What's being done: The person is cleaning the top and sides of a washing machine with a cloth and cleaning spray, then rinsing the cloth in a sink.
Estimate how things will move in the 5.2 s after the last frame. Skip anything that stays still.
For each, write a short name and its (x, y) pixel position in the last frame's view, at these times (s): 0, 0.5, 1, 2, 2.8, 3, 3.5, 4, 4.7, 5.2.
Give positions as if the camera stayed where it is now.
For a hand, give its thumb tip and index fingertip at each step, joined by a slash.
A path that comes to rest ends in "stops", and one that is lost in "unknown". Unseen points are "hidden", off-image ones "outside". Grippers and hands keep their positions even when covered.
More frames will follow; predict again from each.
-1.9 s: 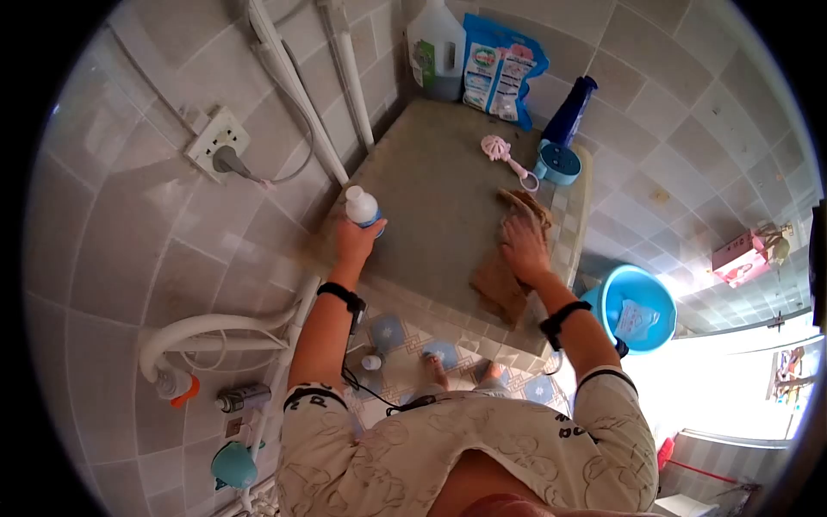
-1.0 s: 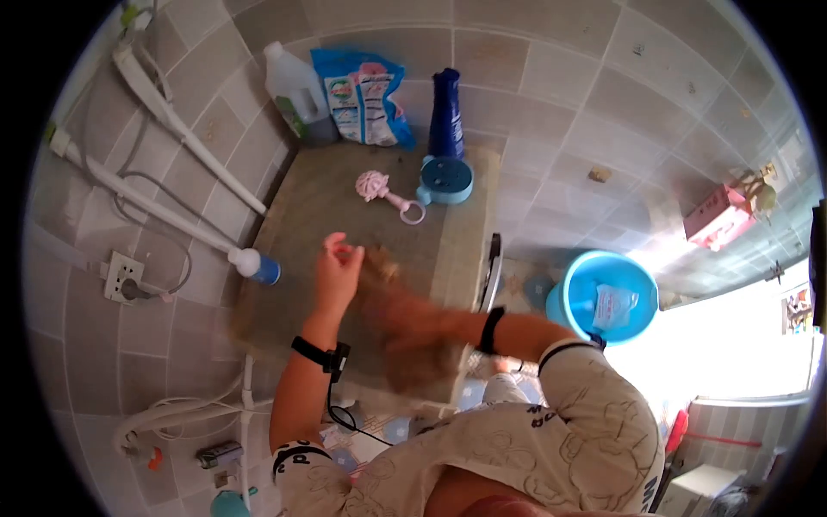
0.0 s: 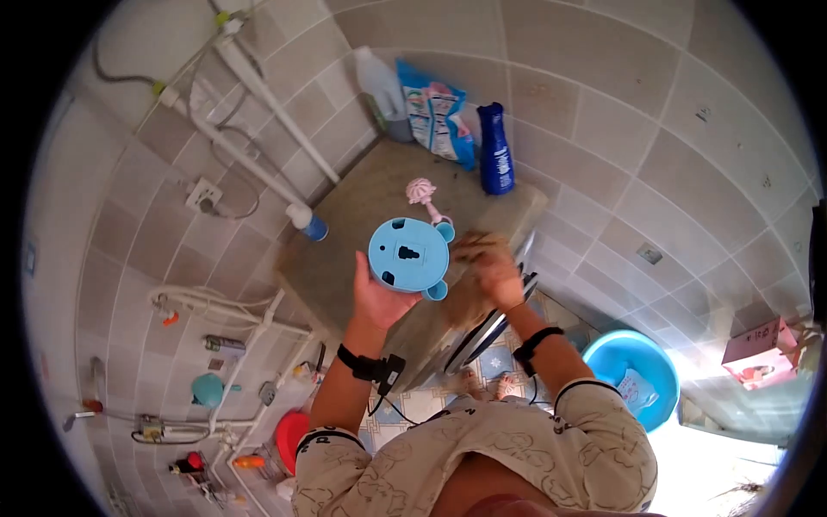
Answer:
brown cloth: (472, 271) (419, 260) (439, 248) (468, 291) (423, 233) (411, 232) (433, 226) (452, 255) (449, 288) (471, 215)
blue bear-shaped soap box: (410, 256) (449, 257) (406, 239) (430, 275) (399, 237) (404, 272) (411, 262) (439, 282) (433, 286) (431, 281)
left hand: (353, 246)/(407, 230) (395, 263)/(415, 242) (377, 239)/(406, 223) (445, 307)/(441, 264) (422, 269)/(408, 244) (423, 277)/(411, 247) (432, 278)/(408, 245) (438, 304)/(421, 256) (437, 301)/(423, 257) (420, 308)/(404, 269)
right hand: (481, 272)/(477, 263) (409, 285)/(399, 256) (436, 271)/(438, 247) (442, 254)/(430, 232) (410, 286)/(409, 264) (402, 274)/(404, 262) (418, 265)/(412, 242) (446, 270)/(444, 259) (420, 243)/(423, 235) (505, 192)/(473, 188)

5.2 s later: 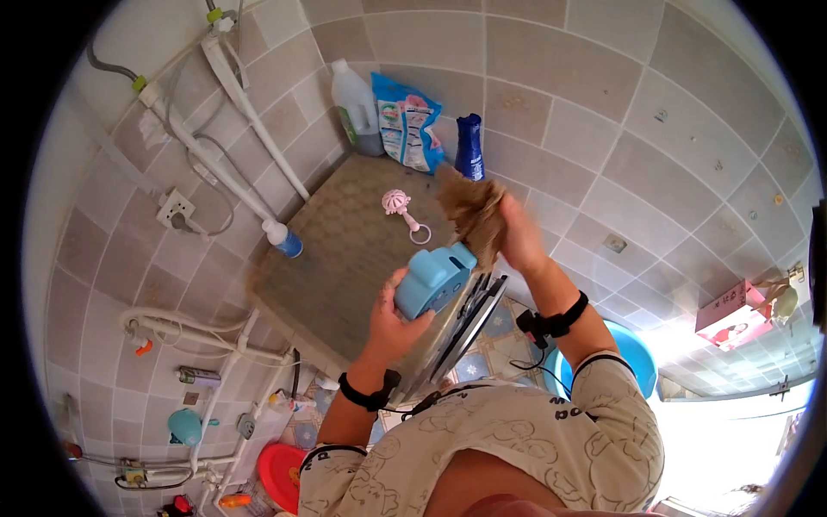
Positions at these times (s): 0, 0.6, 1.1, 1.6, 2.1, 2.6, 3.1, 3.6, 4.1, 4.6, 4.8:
brown cloth: (473, 213) (459, 217) (455, 244) (428, 236) (419, 258) (438, 272) (399, 229) (409, 275) (408, 278) (408, 309) (451, 255)
blue bear-shaped soap box: (433, 280) (411, 264) (410, 259) (381, 256) (382, 252) (392, 277) (370, 252) (349, 283) (297, 276) stops
left hand: (427, 307)/(408, 269) (384, 260)/(392, 238) (372, 256)/(392, 243) (352, 266)/(370, 252) (390, 272)/(387, 250) (356, 254)/(384, 257) (352, 251)/(371, 243) (326, 288)/(338, 277) (288, 280)/(291, 283) (400, 215)/(390, 214) (417, 209)/(402, 215)
right hand: (505, 191)/(472, 189) (456, 248)/(441, 227) (466, 205)/(450, 190) (440, 255)/(430, 244) (419, 237)/(421, 209) (414, 231)/(403, 226) (387, 249)/(381, 227) (391, 233)/(387, 235) (413, 314)/(408, 309) (405, 346)/(392, 342) (457, 281)/(444, 277)

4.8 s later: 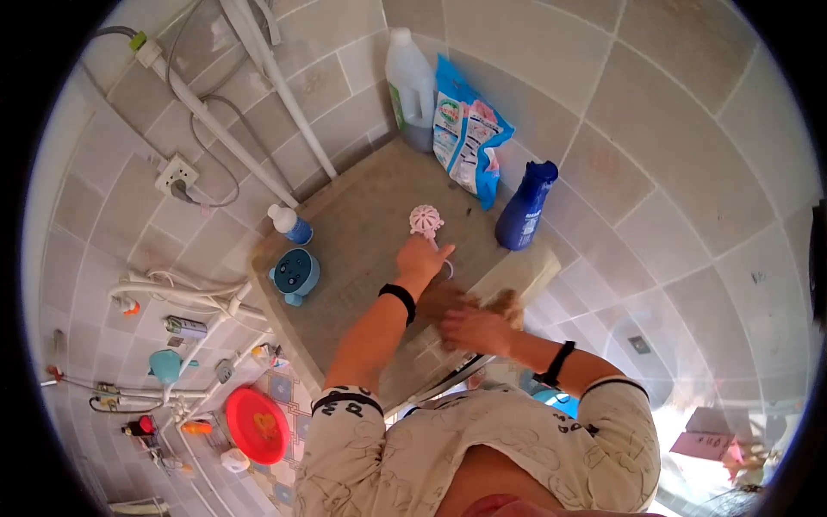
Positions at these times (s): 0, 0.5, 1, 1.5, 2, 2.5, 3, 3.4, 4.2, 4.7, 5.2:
brown cloth: (465, 310) (445, 249) (400, 293) (462, 288) (470, 300) (539, 282) (506, 279) (489, 266) (505, 334) (476, 259) (516, 262)
pink and green wand with ring handle: (429, 233) (408, 250) (388, 267) (323, 308) (367, 264) stops
tall dark blue bottle: (525, 207) (525, 207) (525, 207) (525, 207) (525, 207) (498, 212) (461, 247) (418, 238) (423, 254) (424, 214) (456, 248)
left hand: (445, 245)/(427, 244) (445, 299)/(433, 297) (393, 291)/(386, 285) (327, 317)/(312, 319) (526, 219)/(511, 164) (513, 180)/(498, 168) (464, 197)/(455, 195) (408, 189)/(404, 191) (339, 181)/(377, 172) (418, 213)/(444, 203) (486, 291)/(458, 227)
right hand: (460, 341)/(449, 332) (432, 264)/(432, 248) (411, 245)/(395, 248) (470, 317)/(466, 310) (464, 331)/(459, 321) (545, 278)/(547, 262) (508, 240)/(501, 232) (472, 280)/(483, 250) (526, 278)/(464, 272) (467, 316)/(467, 270) (515, 232)/(511, 180)

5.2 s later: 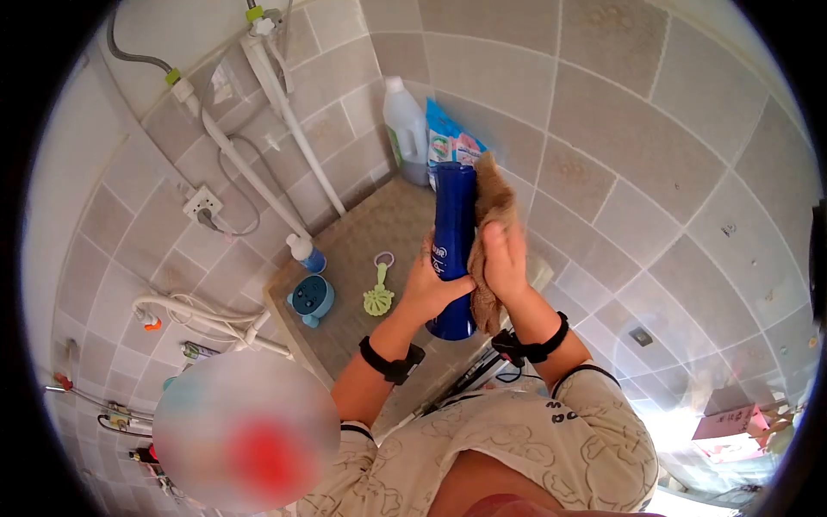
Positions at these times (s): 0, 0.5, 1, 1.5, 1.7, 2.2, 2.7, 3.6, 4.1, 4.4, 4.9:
brown cloth: (491, 233) (456, 262) (478, 334) (492, 283) (479, 308) (458, 280) (434, 247) (438, 300) (438, 300) (438, 300) (452, 279)
tall dark blue bottle: (452, 249) (429, 253) (421, 229) (410, 247) (409, 240) (412, 234) (448, 308) (408, 297) (395, 309) (394, 311) (398, 302)
left hand: (477, 272)/(451, 227) (445, 275)/(426, 236) (422, 247)/(404, 203) (387, 217)/(396, 214) (390, 211)/(395, 206) (423, 234)/(421, 233) (450, 263)/(441, 238) (426, 306)/(404, 282) (424, 312)/(401, 289) (424, 310)/(397, 288) (411, 308)/(367, 266)
right hand: (485, 208)/(481, 177) (459, 291)/(440, 265) (473, 260)/(435, 263) (512, 231)/(492, 218) (500, 243)/(473, 233) (442, 253)/(444, 220) (419, 255)/(429, 211) (417, 280)/(388, 236) (397, 304)/(376, 286) (394, 310)/(377, 285) (447, 296)/(445, 266)

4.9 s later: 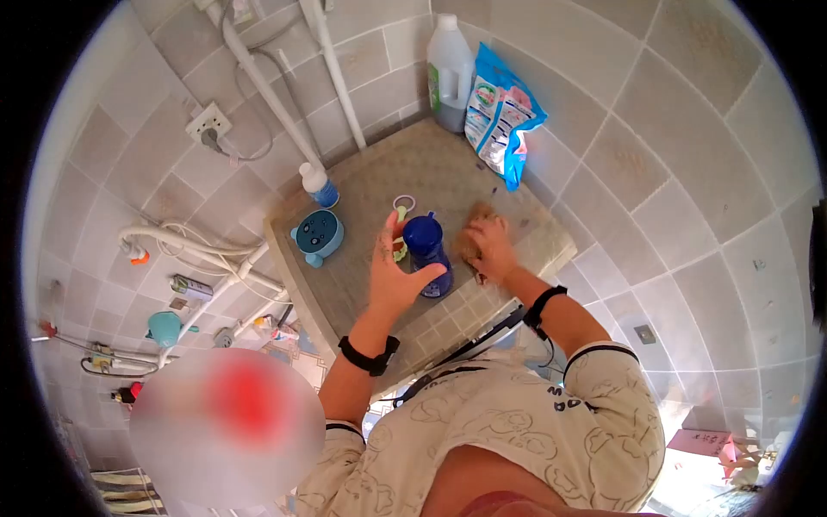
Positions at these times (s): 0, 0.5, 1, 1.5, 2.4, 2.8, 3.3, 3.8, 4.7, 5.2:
brown cloth: (476, 237) (455, 261) (466, 248) (469, 217) (469, 217) (469, 217) (469, 217) (469, 217) (469, 217) (457, 153)
tall dark blue bottle: (428, 256) (426, 255) (355, 179) (339, 184) (348, 179) stops
blue detergent bag: (501, 116) (501, 116) (501, 116) (500, 113) (497, 108) (360, 105) (239, 289) (211, 246) (266, 183) (266, 183)
left hand: (443, 265)/(397, 209) (446, 240)/(432, 234) (364, 152)/(354, 147) (340, 156)/(329, 152) (300, 253)/(287, 245) (274, 278)/(254, 260) (209, 316)/(208, 306) (194, 269)/(195, 264) (255, 221)/(243, 224) (409, 250)/(401, 224)
right hand: (469, 253)/(472, 222) (450, 260)/(446, 237) (468, 234)/(468, 220) (501, 143)/(523, 134) (535, 141)/(530, 137) (426, 134)/(420, 128) (298, 275)/(287, 260) (295, 243)/(291, 212) (433, 202)/(430, 172) (453, 152)/(450, 138)

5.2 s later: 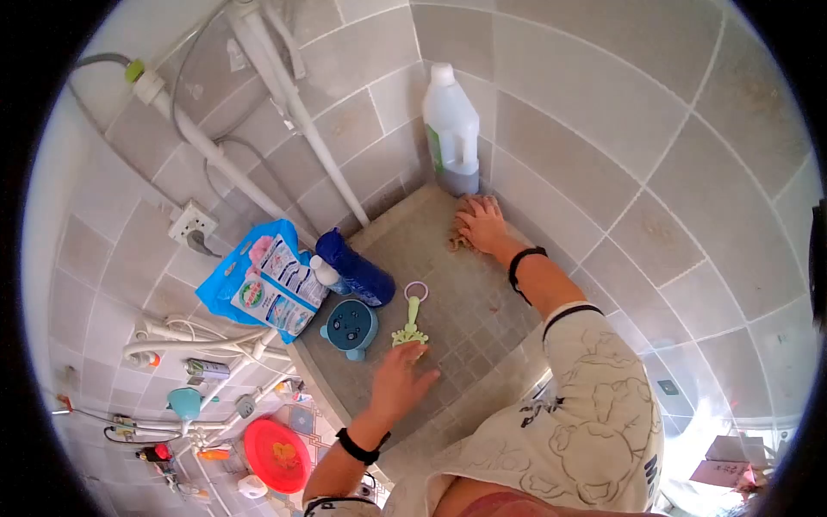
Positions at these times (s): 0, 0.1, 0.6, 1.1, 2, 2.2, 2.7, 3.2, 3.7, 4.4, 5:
brown cloth: (468, 230) (470, 230) (576, 313) (466, 222) (509, 239) (453, 232) (410, 192) (500, 237) (501, 237) (505, 238) (470, 266)
pink and green wand with ring handle: (412, 321) (412, 321) (401, 338) (393, 354) stops
large translucent white jug: (451, 131) (451, 131) (451, 131) (451, 131) (445, 249) (455, 343) (441, 379) (438, 317) (436, 219) (449, 179) (449, 185)
left hand: (426, 364)/(415, 337) (444, 368)/(437, 340) (412, 373)/(406, 352) (526, 260)/(513, 230) (462, 281)/(445, 269) (462, 374)/(448, 350) (439, 404)/(431, 389) (442, 334)/(430, 319) (439, 237)/(428, 231) (465, 214)/(451, 213) (462, 241)/(455, 231)
right hand: (463, 227)/(458, 209) (465, 232)/(461, 215) (574, 343)/(568, 323) (445, 256)/(437, 238) (506, 270)/(492, 249) (445, 241)/(436, 224) (404, 202)/(398, 199) (501, 245)/(496, 227) (452, 198)/(451, 182) (506, 221)/(506, 192) (465, 257)/(476, 225)

